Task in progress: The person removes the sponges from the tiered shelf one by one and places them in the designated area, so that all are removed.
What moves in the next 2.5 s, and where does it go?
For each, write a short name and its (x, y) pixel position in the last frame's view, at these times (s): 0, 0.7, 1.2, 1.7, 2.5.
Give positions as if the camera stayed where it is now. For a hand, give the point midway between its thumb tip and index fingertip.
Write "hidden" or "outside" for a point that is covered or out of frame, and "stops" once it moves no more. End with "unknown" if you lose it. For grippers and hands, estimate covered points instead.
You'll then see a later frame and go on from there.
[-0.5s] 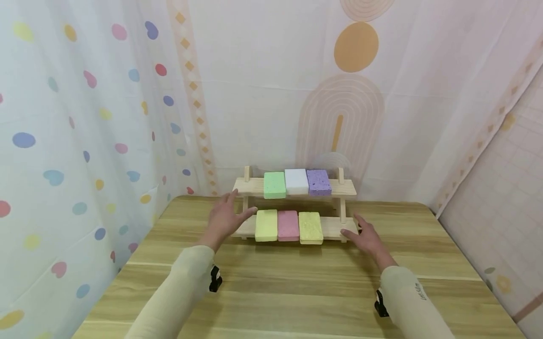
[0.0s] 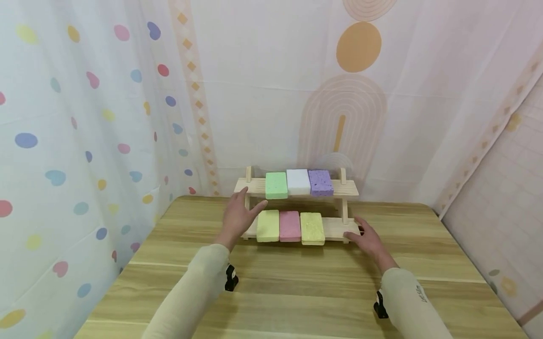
left hand: (245, 193) (250, 192) (257, 190) (261, 188) (265, 190)

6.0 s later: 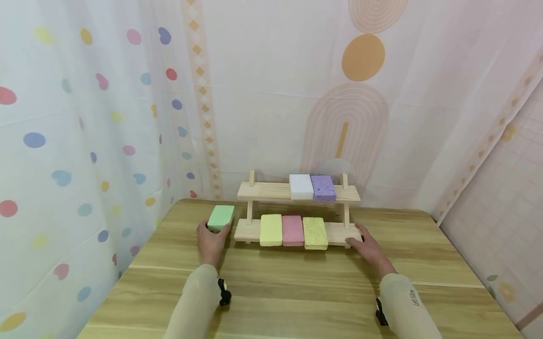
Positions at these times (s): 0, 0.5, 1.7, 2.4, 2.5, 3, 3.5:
left hand: (208, 222) (209, 226) (201, 217) (223, 190) (227, 186) (250, 179) (275, 181)

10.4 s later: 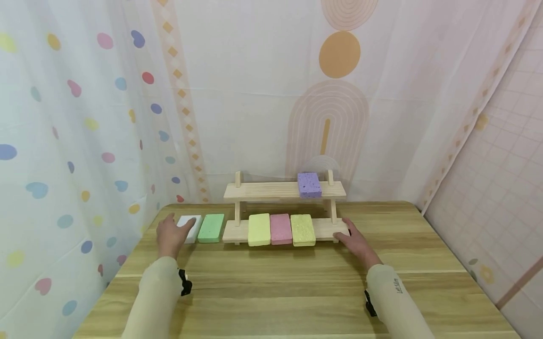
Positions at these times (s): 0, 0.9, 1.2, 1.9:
left hand: (173, 215) (213, 186) (234, 181) (272, 185)

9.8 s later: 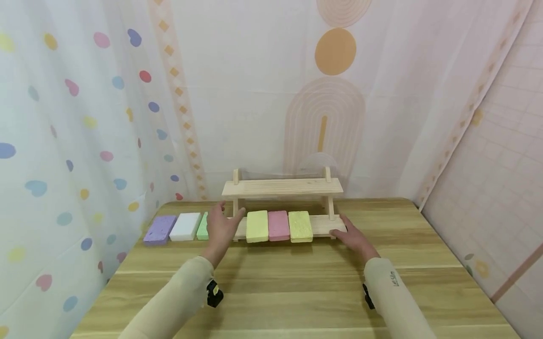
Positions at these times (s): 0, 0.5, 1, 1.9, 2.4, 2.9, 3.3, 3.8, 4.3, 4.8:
pale yellow sponge: (257, 226) (257, 226) (257, 225) (250, 226) (224, 230) (200, 250) (200, 256) (200, 255) (195, 261) (195, 261)
left hand: (223, 205) (239, 218) (246, 229) (238, 232) (211, 237) (187, 257) (185, 263) (183, 257) (209, 233) (238, 222)

